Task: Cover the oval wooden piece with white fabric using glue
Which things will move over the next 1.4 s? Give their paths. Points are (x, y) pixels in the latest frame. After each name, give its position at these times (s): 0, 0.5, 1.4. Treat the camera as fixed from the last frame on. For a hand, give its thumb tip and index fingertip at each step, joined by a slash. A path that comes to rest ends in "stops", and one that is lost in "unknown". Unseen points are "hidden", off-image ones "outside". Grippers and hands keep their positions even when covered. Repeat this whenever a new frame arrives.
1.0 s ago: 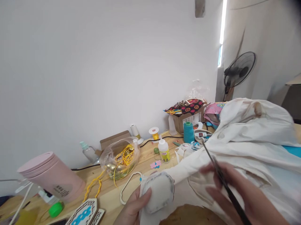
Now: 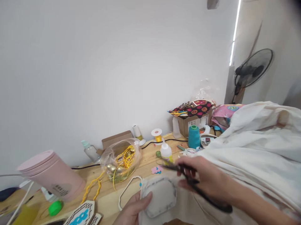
black scissors: (192, 182) (181, 182) (177, 183)
large white fabric sheet: (259, 153) (213, 161) (205, 162)
left hand: (154, 193)/(160, 183) (142, 186)/(154, 184) (150, 194)/(157, 183)
right hand: (181, 179)/(178, 173) (171, 190)/(169, 183) (168, 190)/(168, 183)

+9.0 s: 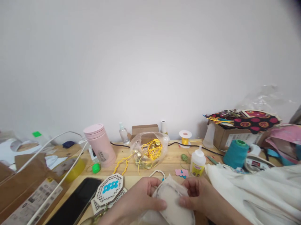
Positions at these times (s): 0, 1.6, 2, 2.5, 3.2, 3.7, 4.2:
small white fabric piece: (173, 201) (182, 223) outside outside (167, 214) (178, 191) (176, 202)
oval wooden piece: (172, 204) (182, 221) outside (176, 221) outside stops
left hand: (172, 211)/(174, 193) (179, 203)/(175, 193) (178, 199)/(180, 201) (177, 221)/(182, 202) (171, 191)/(168, 199) (155, 171)/(170, 175) (167, 185)/(170, 181)
right hand: (176, 202)/(183, 196) (177, 200)/(188, 209) (176, 198)/(183, 212) (178, 194)/(184, 208) (175, 217)/(172, 186) (181, 191)/(181, 195) (185, 183)/(184, 182)

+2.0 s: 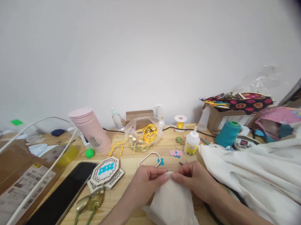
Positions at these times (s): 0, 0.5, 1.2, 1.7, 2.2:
small white fabric piece: (172, 202) (167, 199) (161, 189) (172, 168) (169, 178)
oval wooden piece: (172, 198) (170, 193) (165, 202) stops
left hand: (172, 175)/(173, 177) (171, 193)/(175, 177) (165, 169)/(163, 176) (149, 152)/(164, 156) (161, 164)/(164, 161)
right hand: (170, 174)/(176, 186) (172, 171)/(177, 183) (168, 190)/(166, 165) (174, 168)/(175, 172) (179, 161)/(177, 161)

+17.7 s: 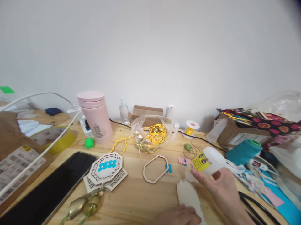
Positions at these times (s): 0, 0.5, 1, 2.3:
right hand: (191, 166)/(193, 168) (189, 172)/(193, 172) (190, 168)/(193, 168) (189, 171)/(191, 168)

